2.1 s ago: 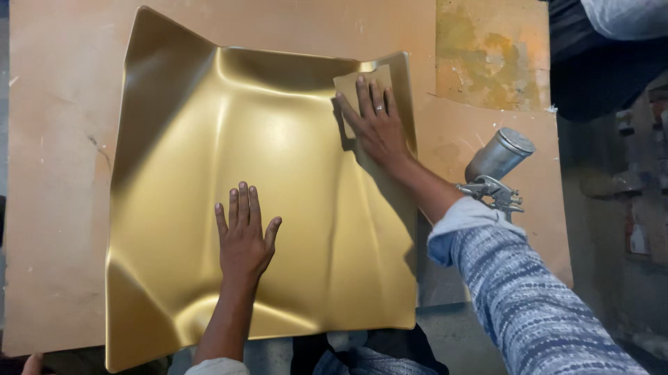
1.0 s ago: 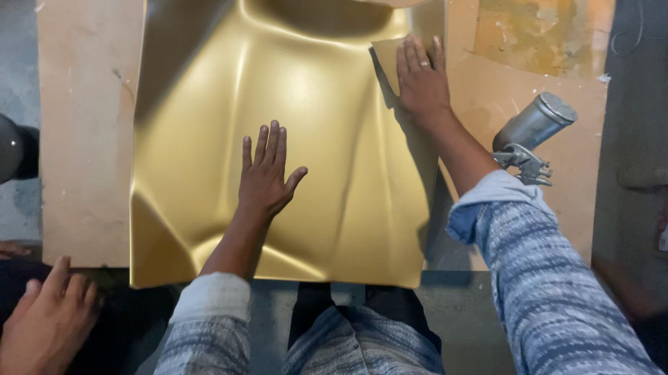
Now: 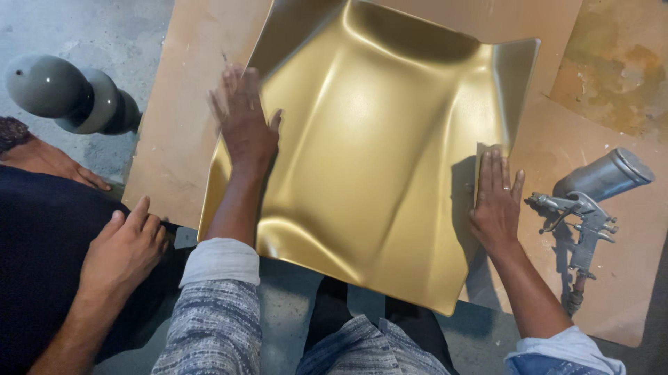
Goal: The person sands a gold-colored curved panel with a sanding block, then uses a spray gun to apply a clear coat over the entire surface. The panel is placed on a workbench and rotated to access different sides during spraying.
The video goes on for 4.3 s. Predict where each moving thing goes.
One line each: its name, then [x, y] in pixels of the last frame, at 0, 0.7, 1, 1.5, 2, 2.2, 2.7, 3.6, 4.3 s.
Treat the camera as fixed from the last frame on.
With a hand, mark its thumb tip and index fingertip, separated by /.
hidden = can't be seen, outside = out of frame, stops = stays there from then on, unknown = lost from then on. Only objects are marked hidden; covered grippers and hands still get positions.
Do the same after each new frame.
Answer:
large sandpaper sheet, tan back and grey face: [492, 172] [341, 111] [345, 101] [352, 87] [332, 101] [348, 87] [355, 87] [338, 114] [340, 150]
left hand: [281, 115]/[248, 75] [290, 137]/[276, 98] [300, 134]/[294, 96] [295, 132]/[293, 94] [301, 132]/[298, 89] [301, 133]/[299, 88] [308, 133]/[304, 90] [312, 154]/[297, 103] [295, 135]/[299, 100]
right hand: [475, 188]/[490, 152] [332, 149]/[322, 96] [335, 135]/[321, 89] [338, 121]/[326, 75] [335, 136]/[310, 98] [345, 125]/[325, 80] [344, 126]/[327, 86] [346, 148]/[321, 106] [351, 179]/[322, 147]

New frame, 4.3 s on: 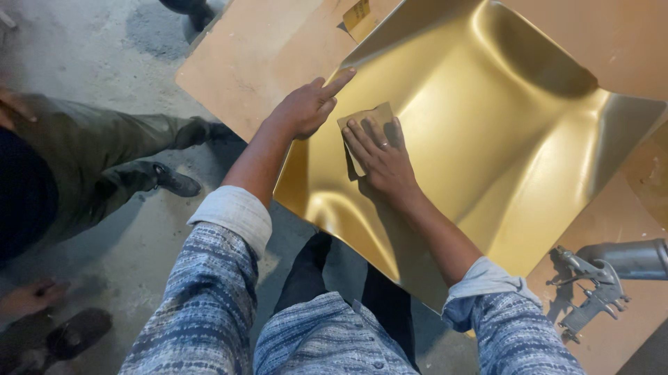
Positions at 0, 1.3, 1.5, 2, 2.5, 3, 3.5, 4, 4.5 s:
large sandpaper sheet, tan back and grey face: [369, 136] [342, 159] [344, 178] [339, 163] [339, 180] [335, 160] [406, 196] [356, 174] [361, 172]
left hand: [332, 102]/[351, 68] [342, 97]/[355, 66] [343, 97]/[354, 67] [343, 98]/[355, 66] [338, 101]/[351, 68] [338, 101]/[350, 67] [344, 118]/[351, 70] [312, 174]/[315, 98] [320, 168]/[315, 106]
right hand: [367, 169]/[354, 126] [322, 200]/[316, 154] [327, 197]/[321, 155] [318, 199]/[321, 154] [321, 187]/[316, 151] [317, 192]/[317, 150] [388, 226]/[382, 183] [352, 209]/[329, 187] [357, 199]/[328, 182]

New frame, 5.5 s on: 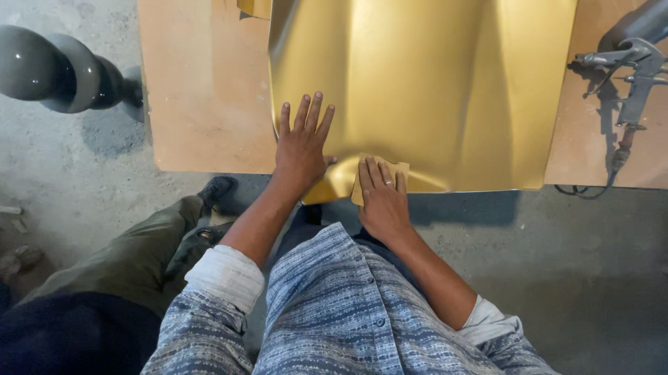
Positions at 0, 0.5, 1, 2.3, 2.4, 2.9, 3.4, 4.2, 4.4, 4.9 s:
large sandpaper sheet, tan back and grey face: [380, 183] [364, 182] [424, 190] [426, 199] [408, 194] [491, 227] [489, 204] [519, 239] [524, 159] [517, 6]
left hand: [335, 160]/[331, 105] [334, 161]/[329, 104] [332, 161]/[335, 116] [334, 203]/[349, 155] [334, 202]/[349, 154] [340, 194]/[344, 151] [307, 178]/[304, 135] [312, 178]/[314, 134] [316, 155]/[315, 111] [328, 122]/[321, 79]
right hand: [364, 203]/[363, 161] [358, 200]/[349, 164] [399, 209]/[412, 168] [411, 220]/[420, 183] [401, 214]/[406, 178] [481, 228]/[508, 215] [461, 207]/[485, 180] [491, 231]/[523, 222] [495, 166]/[529, 135] [487, 3]/outside

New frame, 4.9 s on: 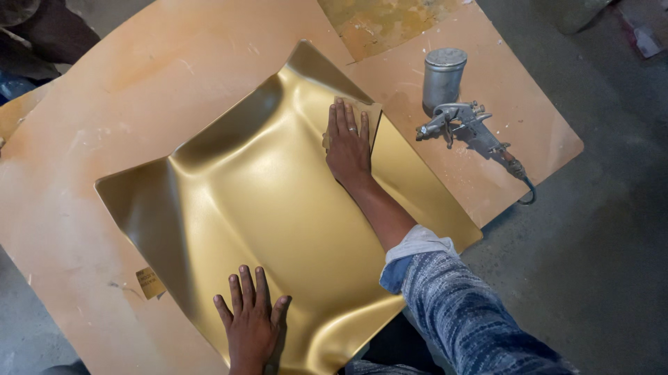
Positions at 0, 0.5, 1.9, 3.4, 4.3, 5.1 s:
large sandpaper sheet, tan back and grey face: [353, 125] [457, 235] [348, 135] [265, 188] [232, 191] [431, 267]
left hand: [285, 298]/[257, 269] [298, 208]/[266, 181] [299, 156]/[268, 130] [290, 235]/[249, 214] [240, 296]/[192, 286] [229, 130]/[168, 137]
right hand: [332, 136]/[333, 97] [439, 251]/[445, 223] [334, 162]/[326, 126] [277, 208]/[247, 181] [237, 229]/[202, 209] [438, 281]/[433, 258]

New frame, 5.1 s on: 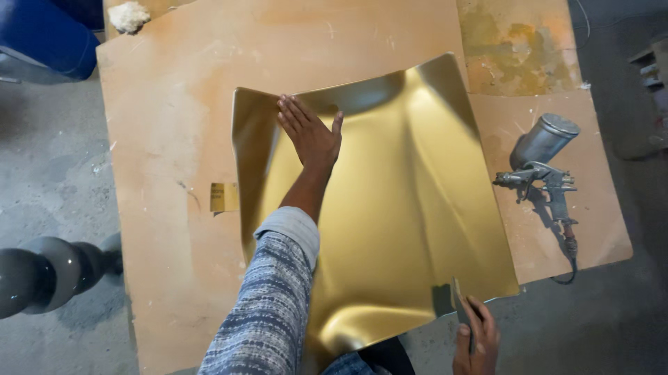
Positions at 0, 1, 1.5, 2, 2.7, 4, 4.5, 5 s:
large sandpaper sheet, tan back and grey face: [461, 307] [575, 256] [511, 295] [491, 306] [286, 317] outside [559, 242] [557, 179]
left hand: [343, 107]/[289, 88] [502, 281]/[472, 235] [432, 351]/[424, 308] [339, 343]/[310, 330] [279, 329]/[276, 326] [254, 335]/[236, 326] [342, 264]/[295, 261] [297, 251]/[284, 248]
right hand: [466, 322]/[465, 300] [562, 274]/[547, 251] [486, 298]/[466, 271] [462, 306]/[443, 286] [286, 313]/[261, 294] outside [571, 218]/[568, 215] [548, 165]/[558, 155]

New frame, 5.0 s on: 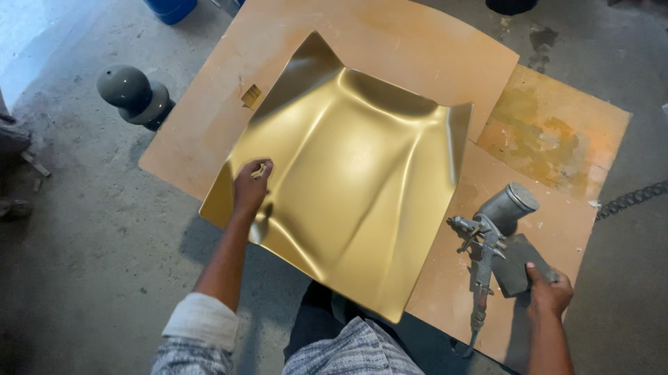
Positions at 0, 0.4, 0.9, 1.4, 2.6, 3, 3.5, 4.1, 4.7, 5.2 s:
large sandpaper sheet, tan back and grey face: [520, 266] [568, 261] [575, 287] [593, 250] [552, 223] stops
small yellow sandpaper scrap: [252, 97] [257, 99] [447, 222] [570, 248] [534, 236] stops
metal spray gun with cup: [483, 229] [483, 229] [483, 229] [483, 229] [465, 250] [350, 263] [462, 322] [436, 351] [398, 248] [421, 200]
left hand: [274, 157]/[270, 152] [263, 95]/[260, 90] [430, 225]/[435, 215] [571, 299]/[575, 255] [343, 193]/[331, 163] [299, 169]/[287, 150] [311, 230]/[296, 202] [395, 295]/[397, 255] [317, 177]/[303, 147] [357, 109]/[346, 75]
right hand: [527, 259]/[546, 260] [577, 267]/[596, 280] [576, 305]/[590, 314] [580, 254]/[596, 252] [456, 270]/[450, 264] [343, 288]/[342, 295] [448, 346]/[441, 346] outside/[422, 371] [396, 280]/[394, 274] [418, 217]/[426, 244]

